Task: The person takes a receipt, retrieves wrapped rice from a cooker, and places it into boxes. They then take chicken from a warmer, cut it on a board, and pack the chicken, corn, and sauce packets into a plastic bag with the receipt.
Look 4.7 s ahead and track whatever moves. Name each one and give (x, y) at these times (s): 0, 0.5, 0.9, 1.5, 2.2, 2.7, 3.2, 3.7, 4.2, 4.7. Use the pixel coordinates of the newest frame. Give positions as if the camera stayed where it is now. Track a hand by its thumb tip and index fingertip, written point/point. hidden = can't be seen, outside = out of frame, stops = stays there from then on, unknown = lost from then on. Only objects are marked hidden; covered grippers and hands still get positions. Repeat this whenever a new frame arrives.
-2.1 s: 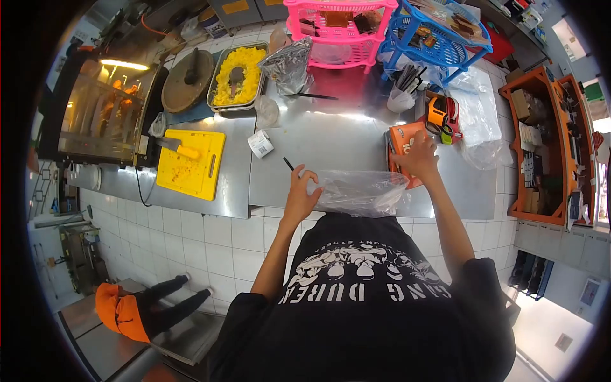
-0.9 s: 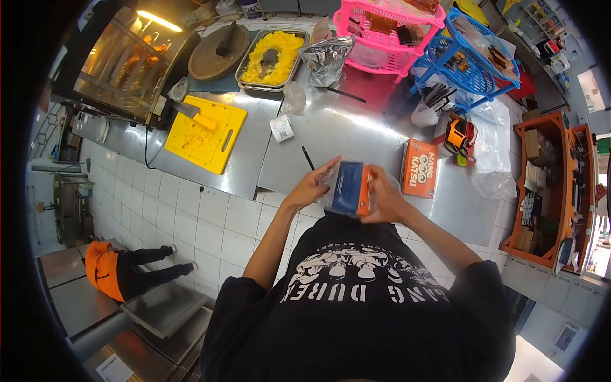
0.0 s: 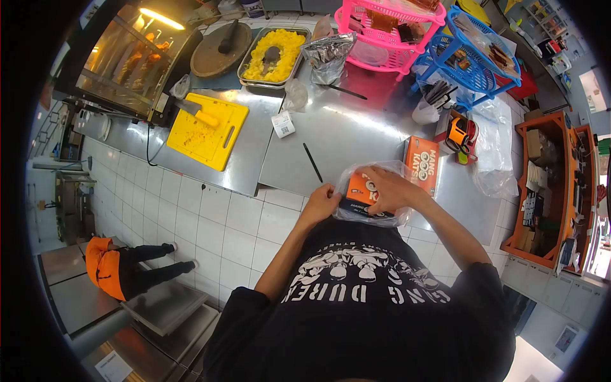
orange and blue Mang Katsu box: (422, 163) (422, 163) (422, 163) (411, 154) (359, 164) (365, 182) (372, 187) (372, 180) stops
clear plastic bag: (370, 194) (369, 187) (362, 190) (370, 185) (347, 195) (351, 184) (380, 181) (374, 177) (367, 177) (369, 189)
white paper receipt: (283, 123) (283, 123) (283, 123) (283, 123) (283, 123) (283, 123) (283, 123) (283, 123) (283, 123) (329, 103)
left hand: (337, 195)/(334, 190) (340, 168)/(336, 163) (325, 172)/(319, 166) (352, 160)/(358, 156) (328, 166)/(335, 178) (324, 160)/(331, 158) (354, 148)/(361, 144) (358, 136)/(354, 123) (311, 125)/(310, 129) (332, 114)/(320, 82)
right hand: (374, 211)/(363, 172) (354, 201)/(355, 180) (417, 168)/(424, 169) (397, 158)/(426, 134) (354, 194)/(381, 149) (375, 214)/(365, 167) (377, 201)/(367, 170) (438, 196)/(452, 192) (451, 171)/(452, 165) (385, 112)/(382, 112)

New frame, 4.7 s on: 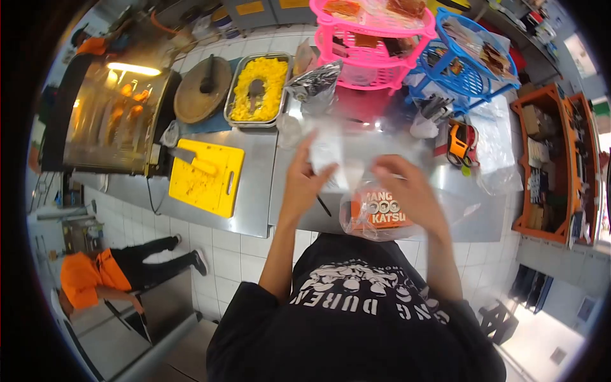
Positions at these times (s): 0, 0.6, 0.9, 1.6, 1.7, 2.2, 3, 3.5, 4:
white paper receipt: (327, 156) (369, 174) (402, 168) (428, 138) (435, 138) (451, 127) (435, 140) (449, 142) (385, 212)
thin translucent plastic gloves: hidden hidden hidden hidden hidden (469, 130) (454, 143) (485, 148) (478, 179)
left hand: (332, 167)/(314, 133) (355, 164)/(355, 164) (374, 161)/(375, 129) (413, 108)/(409, 105) (430, 115)/(419, 109) (466, 133)/(454, 133) (450, 140)/(437, 140) (466, 151)/(453, 140) (390, 222)/(384, 203)
right hand: (388, 170)/(385, 164) (379, 159)/(377, 151) (405, 148)/(413, 138) (456, 105)/(456, 103) (454, 105)/(454, 103) (461, 107)/(458, 106) (461, 99)/(461, 97) (503, 145)/(502, 146) (496, 163)/(493, 153)

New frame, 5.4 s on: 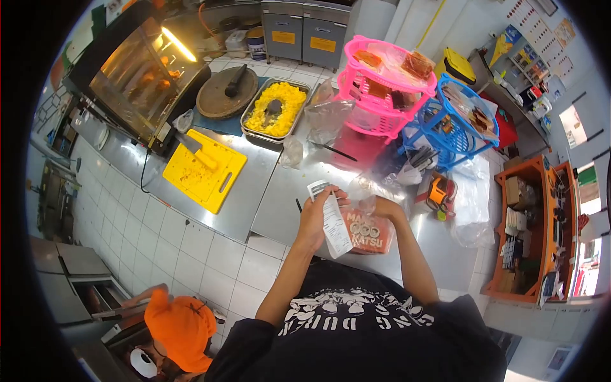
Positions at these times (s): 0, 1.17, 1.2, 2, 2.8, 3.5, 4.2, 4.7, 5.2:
clear plastic bag: (368, 222) (371, 224) (371, 226) (367, 230) (372, 235) (364, 232) (366, 231) (359, 227) (375, 233)
white paper receipt: (331, 220) (348, 195) (344, 196) (367, 224) (371, 227) (361, 228) (371, 232) (357, 226) (370, 231)
thin translucent plastic gloves: (372, 191) (402, 184) (389, 189) hidden hidden hidden hidden hidden hidden
left hand: (329, 188)/(339, 189) (354, 212)/(353, 193) (349, 212)/(350, 195) (379, 232)/(370, 218) (393, 234)/(378, 220) (393, 236)/(381, 223) (361, 231)/(349, 224) (401, 235)/(391, 215) (356, 216)/(363, 211)
right hand: (362, 210)/(359, 208) (400, 187)/(398, 184) (387, 193)/(386, 191) (385, 255)/(383, 241) (420, 177)/(418, 178) (426, 202)/(423, 202) (373, 239)/(375, 228) (381, 251)/(377, 236) (421, 232)/(423, 230)

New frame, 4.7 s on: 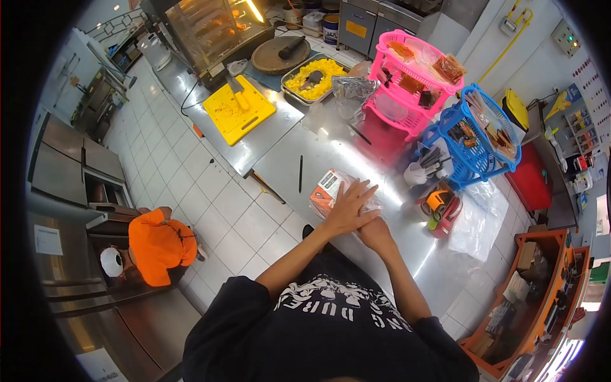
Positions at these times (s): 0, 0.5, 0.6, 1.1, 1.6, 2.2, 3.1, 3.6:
clear plastic bag: (346, 198) (358, 209) (358, 204) (356, 200) (343, 190) (343, 193) (369, 220) (360, 209)
white paper receipt: (336, 185) (350, 200) (352, 201) (351, 199) (329, 177) (329, 169) hidden hidden
left hand: (377, 213)/(375, 191) (341, 178)/(352, 179) (331, 175)/(345, 175) (326, 179)/(338, 178) (336, 179)/(348, 171) (360, 212)/(369, 201) (385, 199)/(388, 179) (369, 214)/(374, 197)
right hand: (355, 227)/(358, 211) (399, 221)/(403, 221) (394, 215)/(396, 216) (397, 201)/(407, 205) (361, 193)/(358, 195) (334, 203)/(348, 202) (343, 188)/(350, 184) (350, 209)/(364, 198)

